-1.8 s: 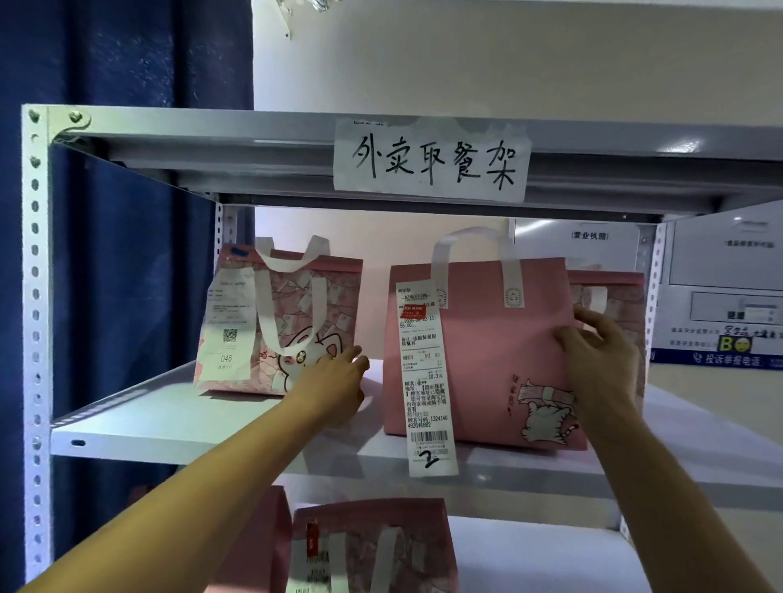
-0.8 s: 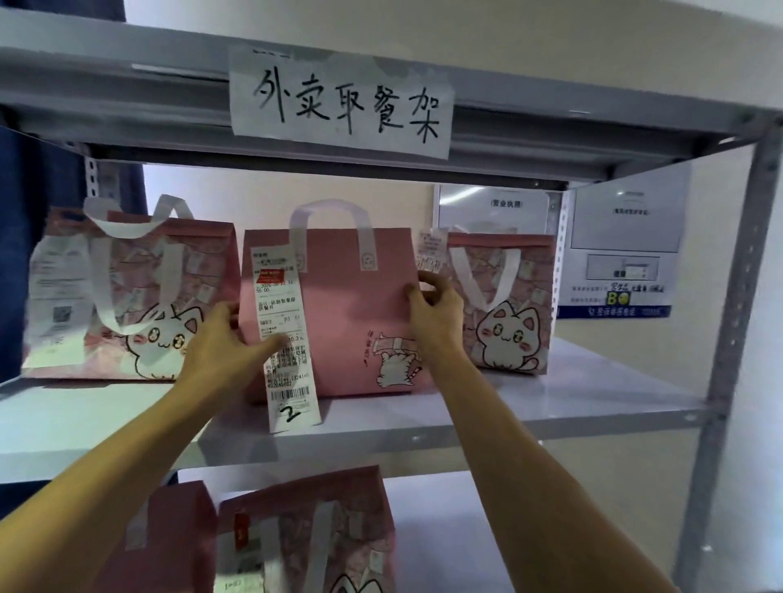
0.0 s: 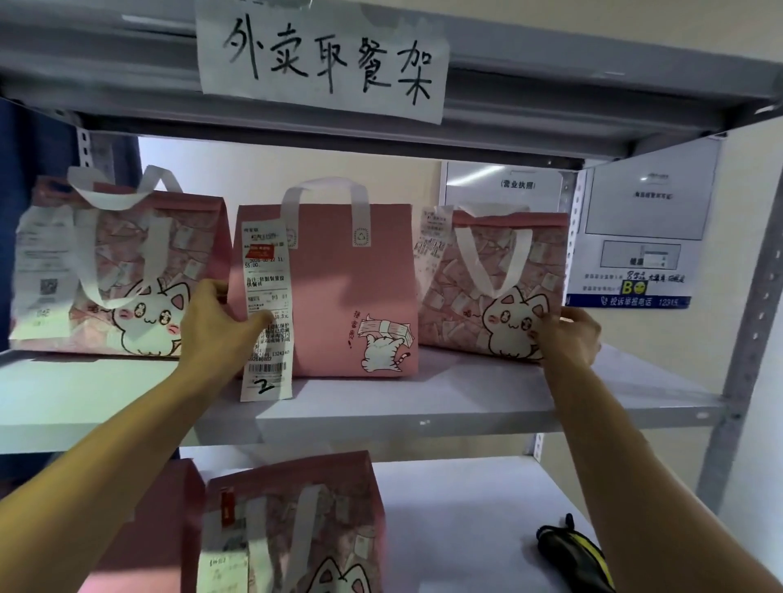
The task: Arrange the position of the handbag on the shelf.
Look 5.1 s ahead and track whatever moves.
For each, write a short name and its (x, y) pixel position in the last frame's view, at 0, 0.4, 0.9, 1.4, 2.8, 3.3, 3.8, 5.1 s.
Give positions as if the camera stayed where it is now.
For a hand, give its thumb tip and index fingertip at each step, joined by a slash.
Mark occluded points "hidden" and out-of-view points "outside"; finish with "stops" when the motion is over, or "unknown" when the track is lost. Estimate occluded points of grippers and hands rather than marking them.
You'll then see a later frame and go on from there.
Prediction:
pink cat-print bag with receipt 046: (125, 274) (125, 274) (125, 274) (125, 274) (125, 274) (125, 274) (124, 275) outside
plain pink bag with receipt 2: (328, 291) (377, 291) (437, 297) (430, 307) (233, 273) stops
pink cat-print bag with receipt 1: (495, 286) (589, 285) (623, 282) (653, 299) hidden (283, 301) (170, 290) (173, 289)
left hand: (271, 311)/(239, 291) (304, 311)/(278, 291) (351, 319)/(331, 295) (350, 339)/(326, 301) unknown
right hand: (552, 312)/(550, 310) (674, 316)/(671, 316) (713, 317)/(715, 316) (744, 350)/(734, 342) unknown

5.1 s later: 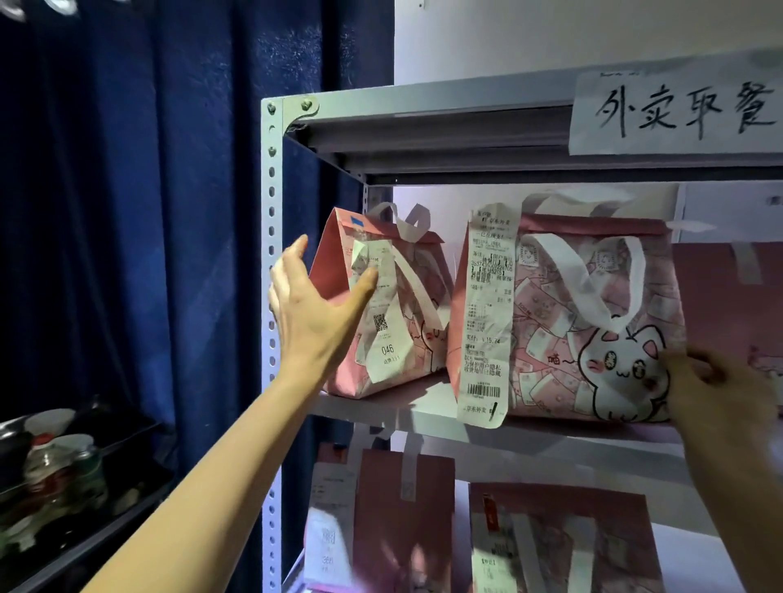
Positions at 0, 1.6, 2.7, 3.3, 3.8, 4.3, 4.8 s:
pink cat-print bag with receipt 046: (385, 306) (341, 582) outside outside outside outside outside
plain pink bag with receipt 2: (734, 312) (734, 312) (721, 326) (676, 326) (617, 324) (614, 327) (643, 330)
pink cat-print bag with receipt 1: (569, 318) (458, 307) (429, 306) stops
left hand: (375, 269)/(311, 243) (265, 530)/(284, 497) (517, 535)/(531, 513) (541, 544)/(536, 521) (508, 555)/(514, 531) (509, 552)/(516, 526) (532, 556)/(533, 535)
right hand: (665, 359)/(651, 348) (527, 335)/(521, 332) outside (746, 361)/(734, 350) (692, 360)/(679, 349) (711, 360)/(694, 357) (754, 367)/(726, 364)

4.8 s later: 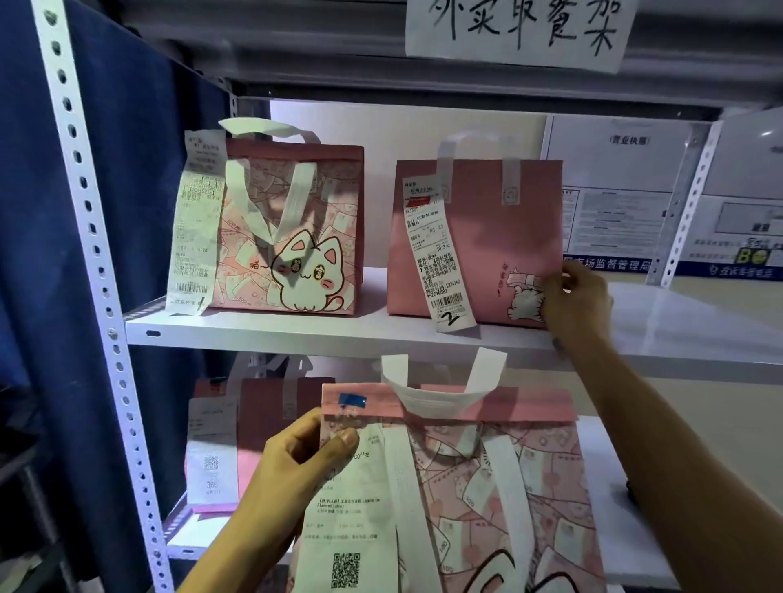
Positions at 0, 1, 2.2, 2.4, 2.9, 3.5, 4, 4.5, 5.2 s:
pink cat-print bag with receipt 046: (450, 495) outside outside outside (640, 547) (582, 462) (592, 468) (598, 469) (603, 470)
plain pink bag with receipt 2: (477, 242) (474, 271) stops
left hand: (363, 437)/(367, 421) (407, 536)/(416, 514) outside outside (583, 560)/(590, 525) (541, 463)/(537, 438) (546, 460)/(534, 433) (535, 464)/(526, 432) (373, 469)/(357, 441)
right hand: (557, 271)/(539, 270) (644, 387)/(631, 372) outside outside (721, 508)/(721, 487) (644, 436)/(644, 420) (661, 448)/(666, 439) (666, 468)/(669, 449) (486, 459)/(485, 438)

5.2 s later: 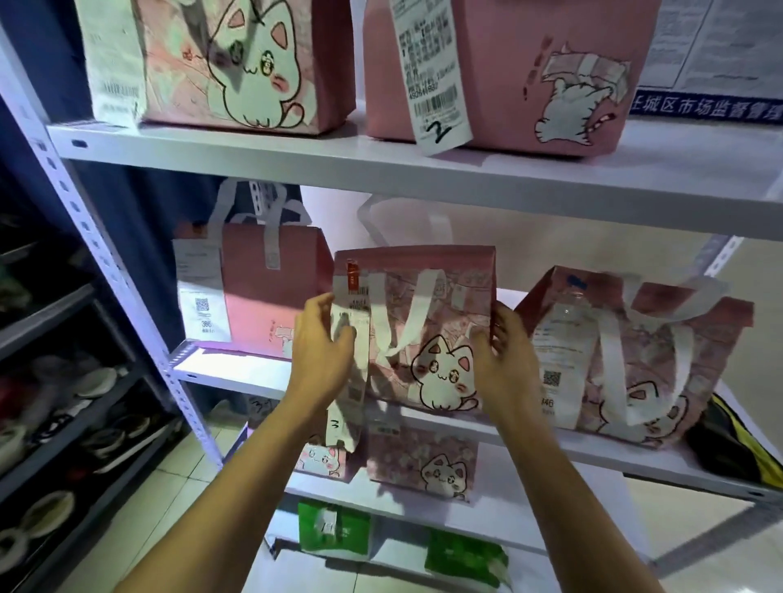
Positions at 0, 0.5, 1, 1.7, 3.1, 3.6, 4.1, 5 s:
pink cat-print bag with receipt 3: (416, 330) (410, 331) (408, 394) outside outside outside outside outside
left hand: (348, 324)/(335, 295) (332, 336)/(330, 306) (315, 387)/(313, 360) (685, 396)/(755, 318) outside (764, 32)/outside outside outside
right hand: (476, 328)/(479, 304) (478, 341)/(474, 324) (508, 408)/(492, 398) outside outside outside outside outside

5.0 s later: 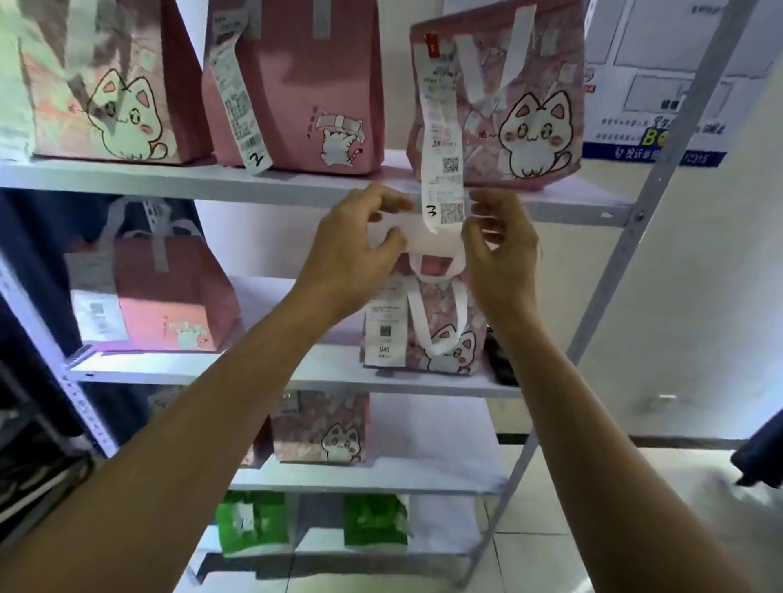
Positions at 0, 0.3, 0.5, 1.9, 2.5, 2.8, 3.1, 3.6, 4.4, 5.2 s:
green pizza bag with receipt 14: (253, 521) (253, 521) (253, 521) (253, 521) (253, 521) (253, 521) (248, 520) (243, 547) outside (108, 553)
left hand: (395, 234)/(405, 211) (304, 315)/(314, 291) (203, 365)/(215, 339) (107, 564)/(121, 545) (178, 558)/(183, 539) (196, 542)/(198, 521) (211, 526)/(215, 507) (203, 549)/(209, 545) (149, 590)/(155, 588) (1, 509)/(15, 514)
right hand: (465, 227)/(468, 204) (396, 299)/(395, 277) (364, 339)/(361, 314) (226, 520)/(221, 509) (258, 544)/(260, 532) (270, 528)/(285, 511) (277, 527)/(271, 526) (274, 548)/(268, 549) (256, 570)/(250, 573) (188, 465)/(179, 462)

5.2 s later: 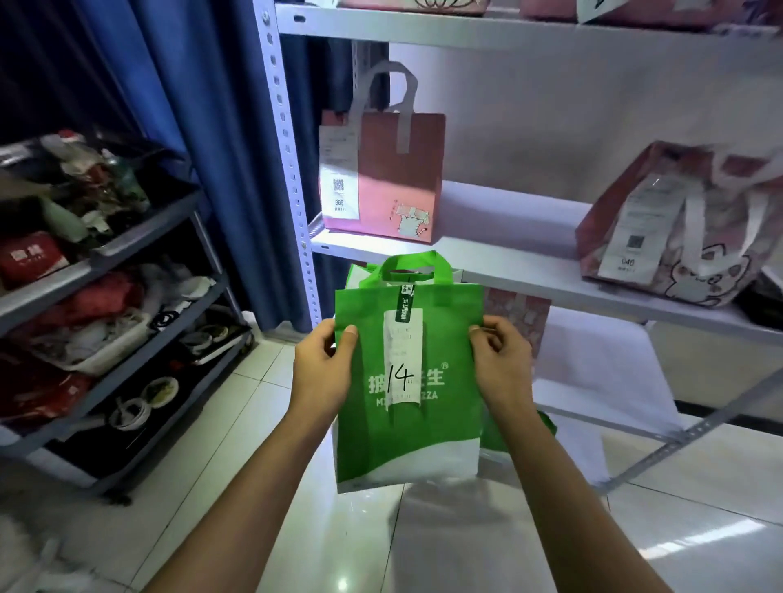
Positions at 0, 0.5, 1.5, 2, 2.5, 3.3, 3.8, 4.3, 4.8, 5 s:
green pizza bag with receipt 14: (409, 381) (349, 295) (331, 231) (346, 204) (384, 167) (370, 160) (368, 183) (384, 166) (378, 159) (377, 157)
plain pink bag with QR-code receipt 300: (382, 175) (382, 175) (386, 156) (459, 185) (523, 192) stops
left hand: (350, 324)/(359, 330) (292, 228)/(305, 233) (279, 167)/(295, 166) (295, 134)/(311, 134) (327, 96)/(339, 95) (324, 121)/(327, 119) (331, 172)/(332, 161) (346, 167)/(342, 180) (336, 182)/(335, 180) (342, 190)/(334, 173)
right hand: (473, 325)/(466, 321) (420, 234)/(415, 226) (417, 184)/(419, 186) (497, 192)/(497, 194) (566, 205)/(567, 204) (441, 195)/(451, 174) (414, 211)/(415, 200) (423, 193)/(421, 202) (415, 191)/(412, 201) (418, 193)/(419, 195)

